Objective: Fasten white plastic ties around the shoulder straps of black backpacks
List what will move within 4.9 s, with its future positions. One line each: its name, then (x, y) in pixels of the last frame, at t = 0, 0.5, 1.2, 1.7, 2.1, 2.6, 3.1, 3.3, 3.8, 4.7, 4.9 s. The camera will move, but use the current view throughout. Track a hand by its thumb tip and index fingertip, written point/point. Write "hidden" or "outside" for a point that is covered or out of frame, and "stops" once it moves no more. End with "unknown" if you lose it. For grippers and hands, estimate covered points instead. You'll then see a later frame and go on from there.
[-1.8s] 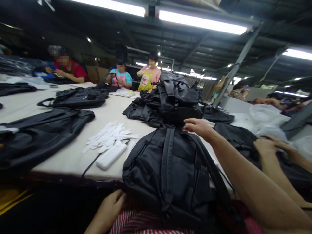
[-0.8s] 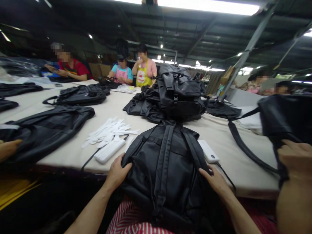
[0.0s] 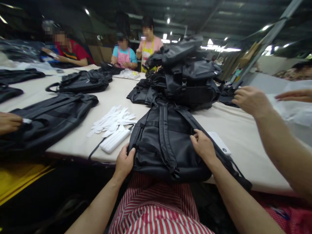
black backpack: (170, 143) (167, 142) (167, 143) (164, 142) (167, 144) (167, 143) (162, 142) (163, 142) (163, 143) stops
left hand: (133, 147)/(130, 142) (131, 145)/(130, 138) (155, 125)/(164, 128) (154, 129)/(159, 134) (170, 124)/(171, 128) (167, 122)/(169, 128) (155, 121)/(156, 130) (152, 128)/(152, 133) (148, 129)/(150, 133) (142, 139)/(144, 140) (139, 140)/(141, 142)
right hand: (190, 137)/(193, 131) (172, 137)/(172, 124) (165, 107)/(170, 97) (161, 122)/(161, 120) (170, 131)/(170, 131) (175, 126)/(172, 120) (167, 118)/(167, 124) (164, 114)/(164, 120) (155, 121)/(157, 124) (155, 124)/(154, 128) (153, 125)/(153, 130)

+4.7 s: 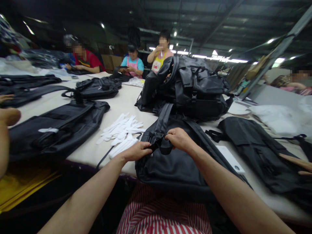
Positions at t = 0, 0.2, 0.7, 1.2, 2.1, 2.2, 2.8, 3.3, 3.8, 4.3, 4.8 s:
black backpack: (174, 160) (173, 159) (173, 158) (177, 157) (188, 152) (192, 153) (187, 156) (186, 155) (187, 152) (182, 151) (183, 151)
left hand: (153, 151)/(155, 153) (150, 153)/(152, 154) (150, 154)/(152, 156) (152, 152)/(154, 153) (212, 163)/(210, 161) (224, 163)/(225, 167) (193, 143)/(197, 145) (202, 141)/(204, 146) (214, 141)/(216, 145) (217, 146)/(219, 151) (215, 149)/(217, 154)
right hand: (167, 137)/(166, 141) (165, 139)/(165, 143) (159, 116)/(153, 121) (183, 110)/(184, 115) (233, 148)/(226, 141) (223, 139)/(217, 131) (202, 145)/(196, 138) (211, 130)/(203, 126) (217, 125)/(211, 118) (216, 140)/(212, 144) (223, 138)/(218, 142)

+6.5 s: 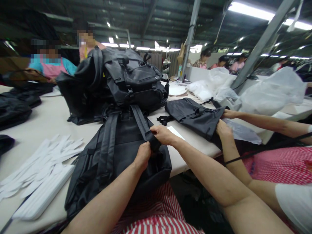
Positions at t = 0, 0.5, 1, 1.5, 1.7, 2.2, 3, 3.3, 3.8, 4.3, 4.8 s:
black backpack: (120, 156) (120, 157) (118, 156) (118, 158) (120, 161) (122, 161) (119, 164) (116, 170) (92, 184) (98, 191) (117, 176)
left hand: (156, 140)/(158, 141) (157, 144)/(157, 150) (155, 146)/(156, 149) (155, 147)/(155, 151) (155, 148)/(155, 151) (133, 130)/(135, 133) (96, 172)/(95, 170) (101, 191)/(96, 192) (70, 190)/(80, 184) (7, 152)/(29, 149) (67, 196)/(81, 193)
right hand: (150, 137)/(151, 139) (155, 126)/(156, 127) (158, 160)/(162, 157) (159, 161)/(163, 158) (159, 161)/(163, 158) (162, 161)/(162, 163) (140, 174)/(142, 167) (135, 191)/(136, 184) (71, 173)/(84, 178) (37, 215)/(36, 204) (96, 161)/(95, 163)

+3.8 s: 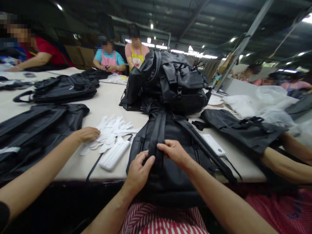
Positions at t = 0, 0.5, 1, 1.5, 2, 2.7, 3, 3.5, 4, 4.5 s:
black backpack: (168, 159) (184, 165) (175, 160) (173, 159) (168, 159) (169, 158) (171, 159) (173, 160) (172, 154) (162, 153)
left hand: (155, 158)/(155, 156) (147, 119)/(150, 121) (150, 161)/(153, 163) (155, 169)/(152, 170) (157, 169)/(158, 166) (164, 161)/(165, 158) (164, 162)/(166, 159) (164, 160)/(165, 160) (160, 159)/(164, 163) (160, 161)/(158, 169)
right hand: (156, 145)/(160, 153) (147, 165)/(141, 158) (155, 143)/(153, 144) (164, 143)/(162, 147) (163, 152)/(162, 151) (165, 148)/(161, 146) (162, 152)/(161, 149) (163, 154)/(161, 150) (163, 154)/(162, 152) (122, 133)/(114, 136)

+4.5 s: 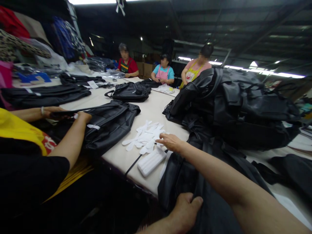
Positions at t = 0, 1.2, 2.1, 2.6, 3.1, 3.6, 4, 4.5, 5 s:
black backpack: (207, 189) (224, 206) (222, 207) (223, 206) (226, 210) (226, 212) (225, 212) (224, 212) (222, 210)
white plastic tie: hidden (214, 208) (190, 184) (213, 197) (206, 194) (200, 194) (197, 193) (193, 192) (193, 191)
left hand: (201, 198)/(197, 207) (201, 188)/(203, 196) (204, 193)/(202, 195) (204, 191)/(201, 191) (208, 197)/(202, 193) (207, 203)/(207, 202) (196, 194)/(195, 199) (195, 192)/(193, 196) (194, 191)/(192, 194)
right hand: (164, 142)/(157, 142) (215, 210)/(209, 206) (206, 197)/(206, 198) (224, 203)/(212, 192) (221, 205)/(216, 203) (201, 194)/(202, 194) (199, 193)/(199, 194) (195, 194)/(196, 192) (195, 196)/(194, 191)

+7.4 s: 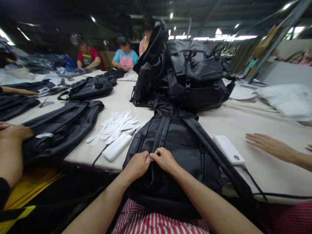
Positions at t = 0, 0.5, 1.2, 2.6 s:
left hand: (149, 155)/(148, 162) (149, 156)/(148, 164) (145, 154)/(146, 159) (148, 151)/(149, 155)
right hand: (152, 155)/(155, 159) (155, 155)/(157, 160) (156, 155)/(158, 160) (158, 155)/(161, 158)

